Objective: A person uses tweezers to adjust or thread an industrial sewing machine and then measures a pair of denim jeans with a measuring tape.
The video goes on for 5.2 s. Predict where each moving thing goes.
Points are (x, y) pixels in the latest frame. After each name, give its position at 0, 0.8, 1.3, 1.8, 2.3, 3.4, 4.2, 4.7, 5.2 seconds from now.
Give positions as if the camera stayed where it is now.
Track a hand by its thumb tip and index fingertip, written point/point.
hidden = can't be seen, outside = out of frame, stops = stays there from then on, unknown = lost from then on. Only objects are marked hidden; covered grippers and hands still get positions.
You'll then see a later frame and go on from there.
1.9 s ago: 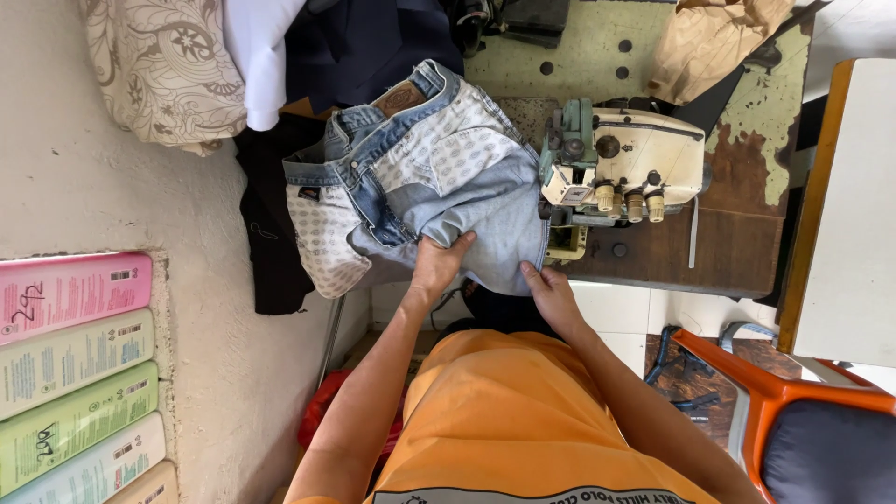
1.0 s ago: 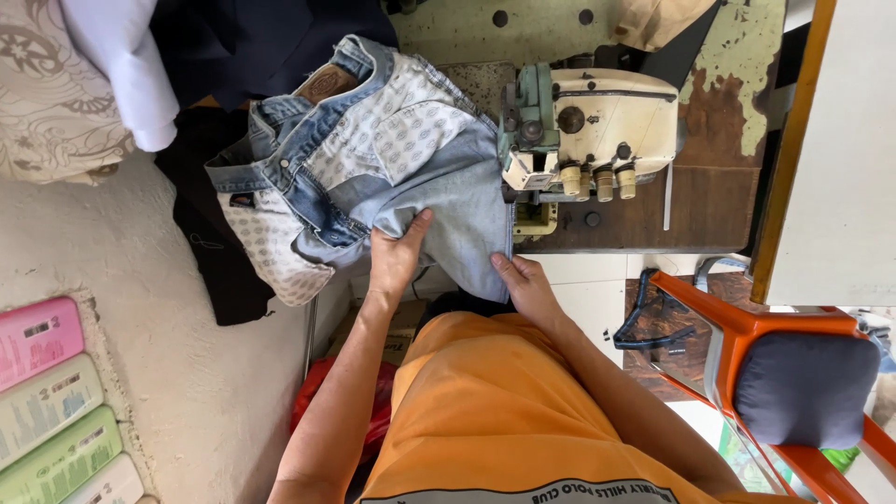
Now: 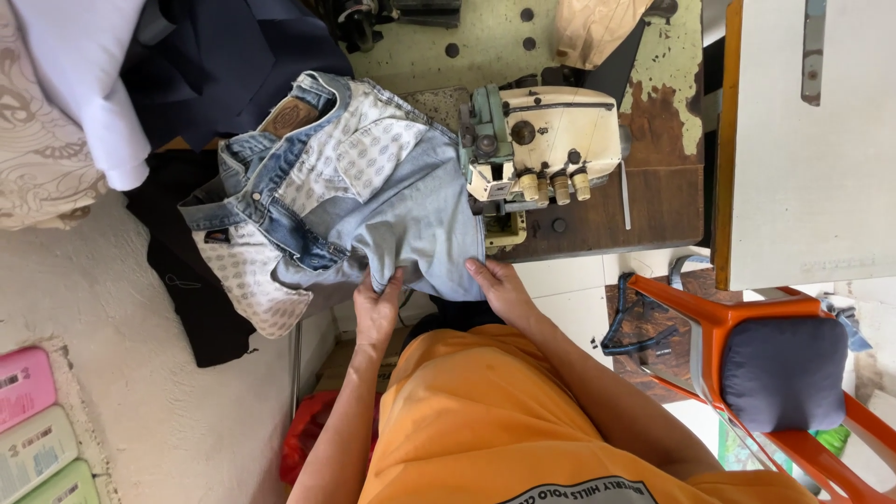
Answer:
light blue denim jeans, inside out: (357, 196) (357, 213) (358, 205) (352, 207) (357, 221) (360, 227) (355, 223) (350, 217) (351, 210)
left hand: (400, 272)/(395, 271) (426, 261)/(413, 286) (424, 254)/(408, 283) (370, 244)/(394, 244) (349, 247)/(355, 263) (421, 259)/(435, 257) (427, 259)/(419, 284) (427, 237)/(420, 261) (424, 215)/(418, 238)
right hand: (471, 264)/(480, 290) (476, 287)/(475, 309) (480, 282)/(480, 303) (472, 275)/(478, 297) (483, 270)/(482, 293) (477, 277)/(469, 285) (476, 273)/(476, 293) (476, 260)/(473, 279) (478, 255)/(475, 272)

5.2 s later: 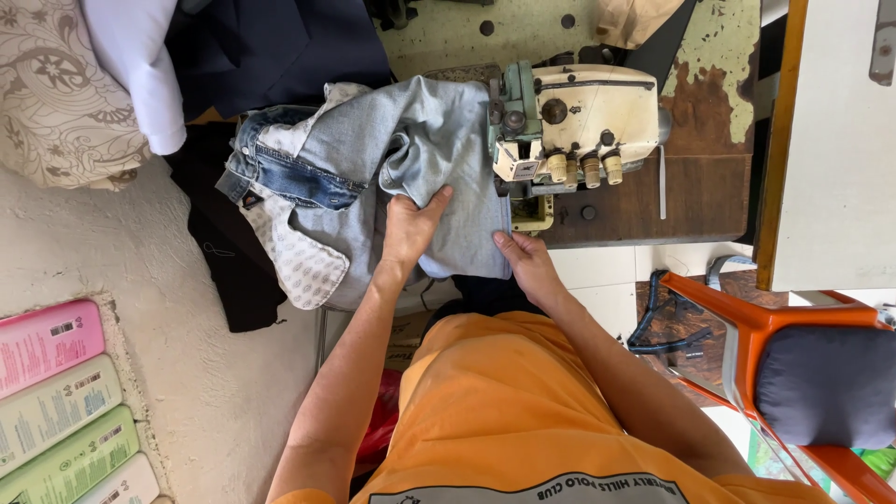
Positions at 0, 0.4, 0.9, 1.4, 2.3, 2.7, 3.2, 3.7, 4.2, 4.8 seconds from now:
left hand: (447, 193)/(440, 215) (455, 242)/(429, 231) (445, 222)/(432, 240) (438, 195)/(433, 212) (455, 245)/(429, 233) (448, 280)/(434, 261) (440, 275)/(438, 276) (473, 279)/(457, 284) (459, 289)/(460, 287) (486, 275)/(460, 296)
right hand: (501, 237)/(496, 254) (497, 234)/(497, 257) (498, 237)/(497, 259) (500, 235)/(495, 251) (499, 233)/(494, 248) (495, 255)/(491, 274) (499, 304)/(503, 321) (464, 311)/(483, 318) (432, 298)/(449, 302) (504, 322)/(506, 329)

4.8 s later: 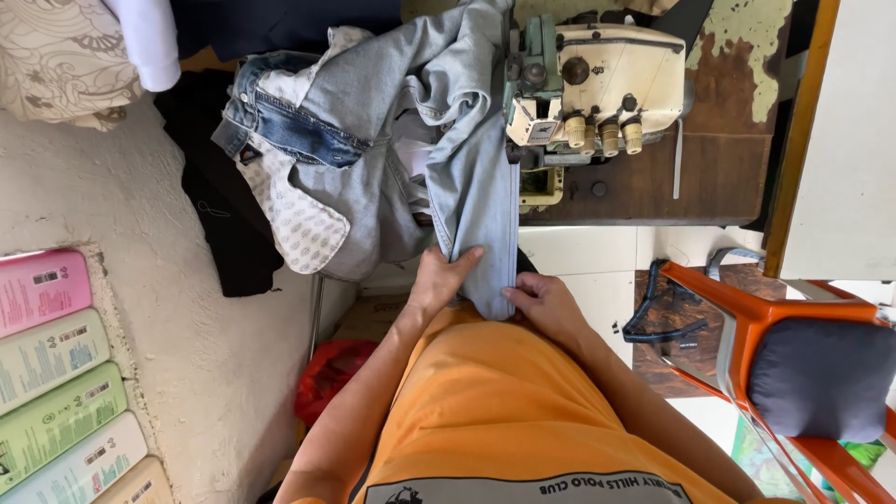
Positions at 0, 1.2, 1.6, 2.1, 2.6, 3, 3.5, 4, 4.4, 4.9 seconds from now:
light blue denim jeans, inside out: (389, 147) (387, 132) (387, 124) (386, 121) (383, 111) (375, 117) (363, 148) (402, 144) (327, 249) outside
left hand: (492, 246)/(464, 267) (488, 205)/(462, 183) (492, 181)/(468, 161) (489, 146)/(469, 128) (486, 99)/(471, 92) (472, 67)/(450, 70) (434, 249)/(417, 216) (334, 283)/(334, 281) (288, 366)/(275, 373) (289, 481)/(291, 489)
right hand: (507, 296)/(509, 304) (506, 231)/(505, 244) (510, 205)/(508, 219) (511, 174)/(508, 201) (524, 200)/(516, 217) (519, 189)/(512, 182) (509, 302)/(510, 291) (321, 304)/(298, 301) (263, 389)/(273, 362) outside

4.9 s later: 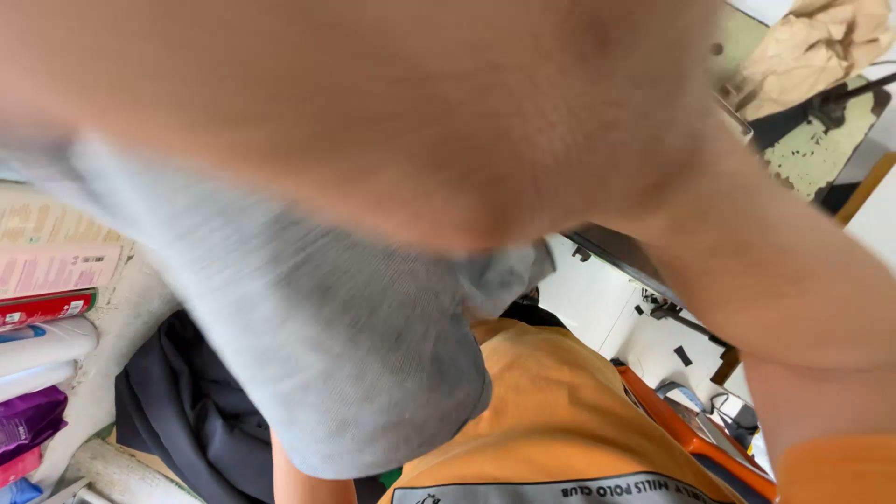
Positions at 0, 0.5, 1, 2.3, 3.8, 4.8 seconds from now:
light blue denim jeans, inside out: (343, 329) (270, 160) (517, 184) (507, 180) (528, 146) (520, 159)
left hand: (257, 267)/(255, 273) (400, 211)/(371, 235) (557, 147)/(567, 111) (556, 181)/(564, 150) (504, 128)/(486, 150) (474, 204)/(459, 206)
right hand: (402, 150)/(432, 144) (405, 250)/(392, 235) (515, 230)/(508, 234) (524, 226)/(512, 249) (535, 200)/(528, 224) (510, 236)/(508, 263)

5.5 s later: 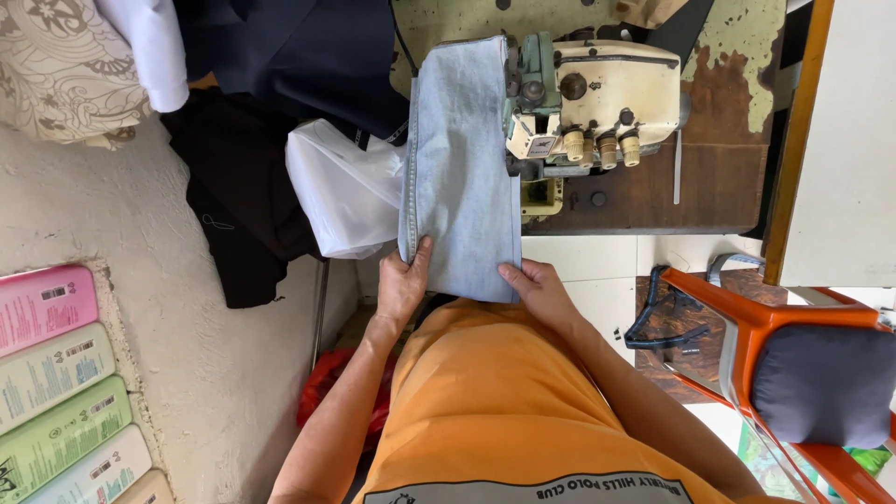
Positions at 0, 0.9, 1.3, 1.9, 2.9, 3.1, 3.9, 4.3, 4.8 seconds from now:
light blue denim jeans, inside out: (462, 182) (456, 146) (448, 148) (457, 191) (457, 161) (457, 156) (463, 151) (466, 160) (470, 145)
left hand: (428, 241)/(421, 275) (422, 168)/(419, 197) (440, 235)/(421, 224) (424, 277)/(419, 295) (406, 210)/(406, 245) (406, 206)/(406, 239) (454, 227)/(438, 234) (457, 257)/(445, 260) (480, 222)/(451, 219)
right hand: (503, 268)/(510, 291) (510, 217)/(510, 239) (502, 237)/(508, 259) (509, 278)/(510, 294) (509, 247)/(517, 271) (510, 242)/(519, 266) (507, 246)/(514, 268) (506, 259)/(513, 281) (511, 237)/(512, 251)

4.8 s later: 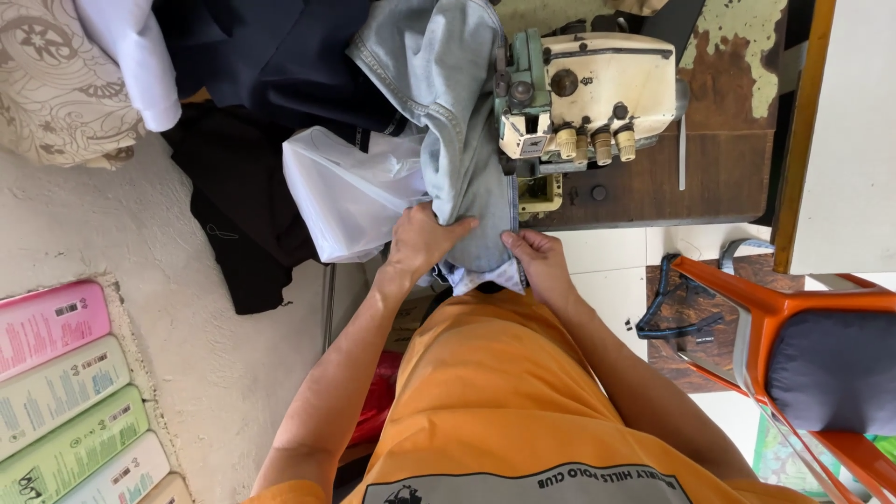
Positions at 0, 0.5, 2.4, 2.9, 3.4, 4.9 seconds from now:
light blue denim jeans, inside out: (462, 147) (461, 134) hidden hidden hidden outside
left hand: (473, 225)/(446, 221) (467, 187)/(441, 187) unknown
right hand: (508, 236)/(509, 250) (504, 217)/(501, 237) (663, 192)/(650, 198) (656, 204)/(642, 210) outside/(869, 338) outside

